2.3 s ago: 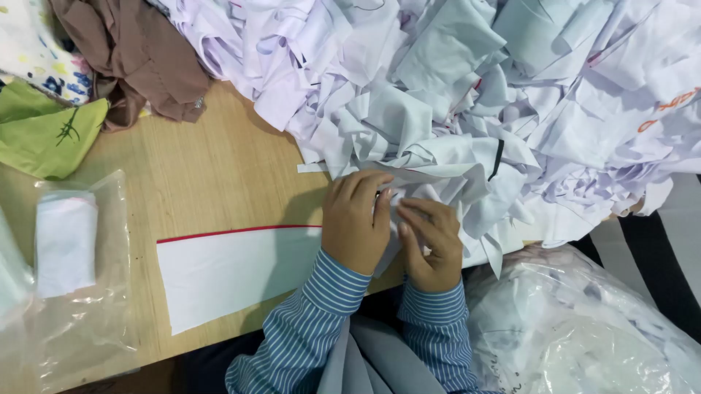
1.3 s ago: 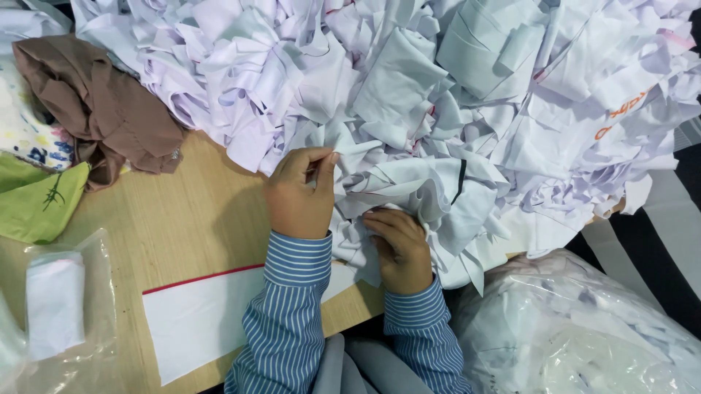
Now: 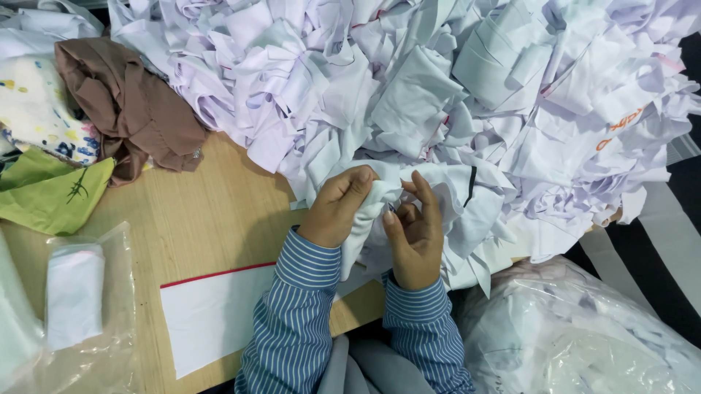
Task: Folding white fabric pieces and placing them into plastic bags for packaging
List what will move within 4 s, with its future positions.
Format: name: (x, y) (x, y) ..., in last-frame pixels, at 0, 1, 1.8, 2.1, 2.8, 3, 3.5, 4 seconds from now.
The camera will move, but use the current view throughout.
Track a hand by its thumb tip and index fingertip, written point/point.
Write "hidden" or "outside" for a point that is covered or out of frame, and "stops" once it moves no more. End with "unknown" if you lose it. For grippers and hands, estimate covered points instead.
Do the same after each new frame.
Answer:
wide white fabric piece with red edge: (368, 219) (413, 250) (307, 305) (248, 319) (238, 309) (240, 302) (212, 290) (219, 292)
left hand: (369, 164)/(376, 199) (440, 339)/(454, 334) (223, 275)/(235, 284) (177, 308)/(189, 311) (153, 302)/(158, 299) (188, 315)/(189, 308) (141, 320)/(107, 294) (171, 340)/(134, 314)
right hand: (390, 213)/(421, 176) (429, 215)/(431, 200) (415, 243)/(410, 244) (351, 267)/(351, 283) (346, 242)/(345, 219) (346, 267)/(349, 244) (328, 260)/(319, 233) (335, 248)/(332, 229)

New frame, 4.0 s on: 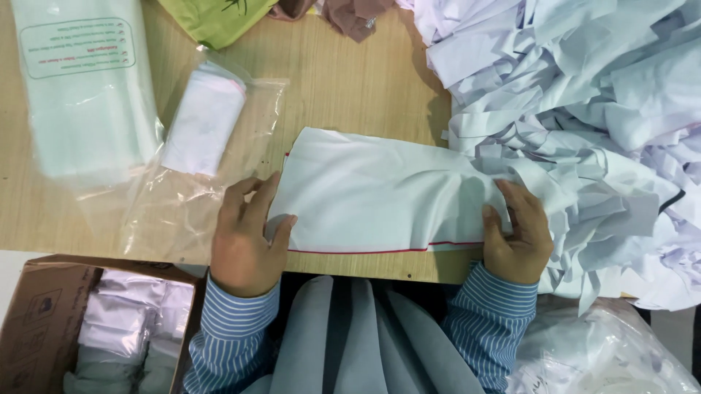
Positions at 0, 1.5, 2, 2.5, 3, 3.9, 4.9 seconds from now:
wide white fabric piece with red edge: (383, 195) (382, 199) (377, 201) (376, 205) (358, 196) stops
left hand: (288, 214)/(273, 174) (309, 184)/(293, 173) (297, 176)/(291, 162) (353, 194)/(344, 169) (500, 237)/(497, 227) (540, 197)/(542, 170) (654, 327)/(638, 322)
right hand: (489, 204)/(506, 184) (432, 268)/(442, 213) (432, 270)/(442, 216) (499, 251)/(491, 248) (515, 230)/(523, 222) (532, 224)/(543, 208) (656, 262)/(610, 220)

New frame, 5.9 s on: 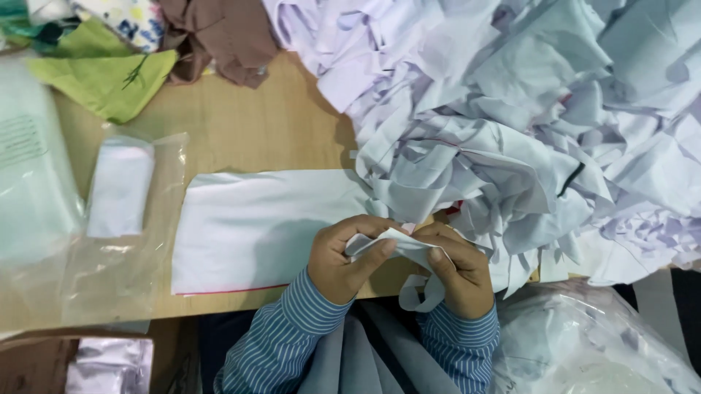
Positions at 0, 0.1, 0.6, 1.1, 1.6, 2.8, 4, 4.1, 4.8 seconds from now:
narrow white fabric piece: (405, 252) (409, 246) (407, 253) (323, 259) (328, 241) (324, 244) (247, 252) stops
tapered white fabric piece: hidden hidden hidden hidden hidden hidden (424, 204) (424, 204) (452, 213)
left hand: (398, 240)/(394, 242) (389, 248)/(388, 239) (315, 270)/(328, 264) (194, 268)/(196, 269) (187, 252)/(177, 256) (268, 275)/(247, 241) (406, 203)/(404, 192) (406, 204)/(401, 200) (467, 260)/(463, 258)
right hand: (432, 248)/(408, 238) (431, 249)/(414, 233) (385, 265)/(386, 261) (312, 274)/(307, 256) (363, 241)/(355, 234) (414, 229)/(420, 219) (447, 244)/(440, 231) (450, 243)/(442, 231) (466, 231)/(458, 233)

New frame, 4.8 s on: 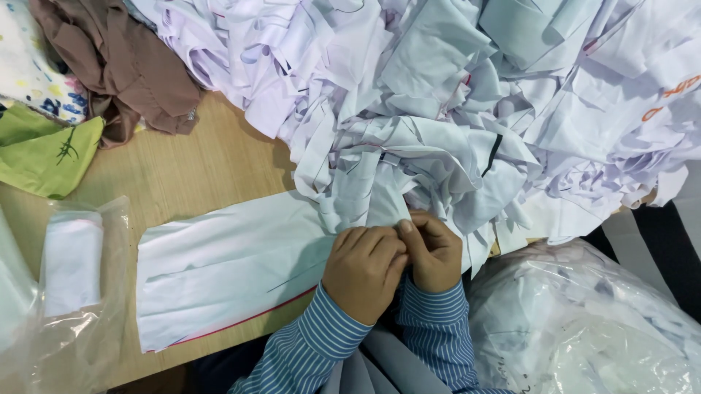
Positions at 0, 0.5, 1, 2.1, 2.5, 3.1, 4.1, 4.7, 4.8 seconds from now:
tapered white fabric piece: (388, 208) (405, 240) (396, 248) (365, 253) (297, 274) (222, 285) (237, 280) (264, 280) (241, 287)
left hand: (404, 250)/(401, 248) (369, 213)/(375, 252) (375, 205)/(378, 182) (277, 272)/(305, 270) (207, 306)/(213, 277) (144, 313)/(140, 288) (252, 298)/(226, 259) (258, 295)/(235, 265) (261, 291)/(240, 261)
right hand: (404, 222)/(398, 225) (448, 244)/(447, 261) (463, 243)/(459, 257) (466, 220)/(455, 219) (406, 230)/(400, 231) (321, 230)/(326, 221) (278, 289)/(268, 279) (342, 270)/(337, 263) (370, 253)/(365, 251)

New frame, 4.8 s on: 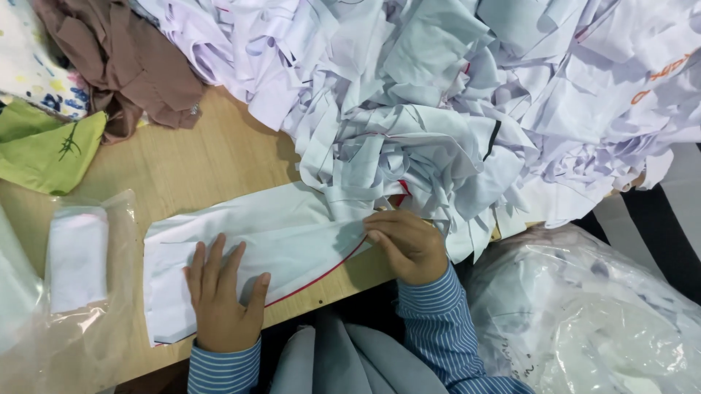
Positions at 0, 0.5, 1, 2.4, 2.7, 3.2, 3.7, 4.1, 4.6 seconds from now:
long thin white fabric strip: hidden (368, 207) (400, 207) (375, 250) (356, 269) (373, 291) (348, 315) (351, 303) (322, 334)
left hand: (265, 276)/(243, 247) (356, 226)/(349, 213) (376, 233)/(365, 199) (373, 294)/(370, 291) (361, 307)/(358, 300) (323, 345)/(314, 342) (335, 328)/(326, 326) (262, 374)/(258, 371) (302, 332)/(308, 323)
right hand: (372, 232)/(367, 231) (390, 213)/(385, 198) (440, 213)/(436, 210) (404, 290)/(376, 269) (367, 306)/(376, 301) (446, 234)/(449, 237) (344, 324)/(351, 324) (445, 229)/(430, 249) (312, 325)/(321, 326)

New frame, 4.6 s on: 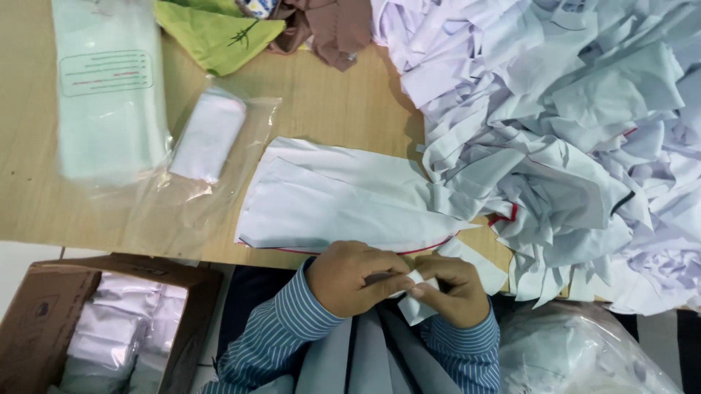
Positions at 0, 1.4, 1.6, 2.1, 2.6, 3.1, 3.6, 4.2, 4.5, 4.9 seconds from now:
long thin white fabric strip: (418, 295) (346, 194) (351, 192) (397, 212) (423, 228) (479, 230) (384, 211) (416, 212) (420, 203) (394, 203)
left hand: (414, 283)/(409, 280) (262, 176)/(261, 170) (264, 174)/(257, 162) (390, 224)/(373, 191) (417, 242)/(404, 198) (418, 242)/(404, 197) (418, 241)/(404, 197) (420, 242)/(403, 200) (415, 239)/(402, 204) (412, 242)/(404, 201)
right hand: (408, 284)/(410, 289) (401, 197)/(407, 199) (396, 201)/(407, 195) (436, 244)/(461, 213) (488, 244)/(497, 239) (544, 223)/(559, 234) (446, 236)/(459, 236) (515, 215)/(519, 211) (542, 191)/(548, 194) (447, 200)/(451, 192)

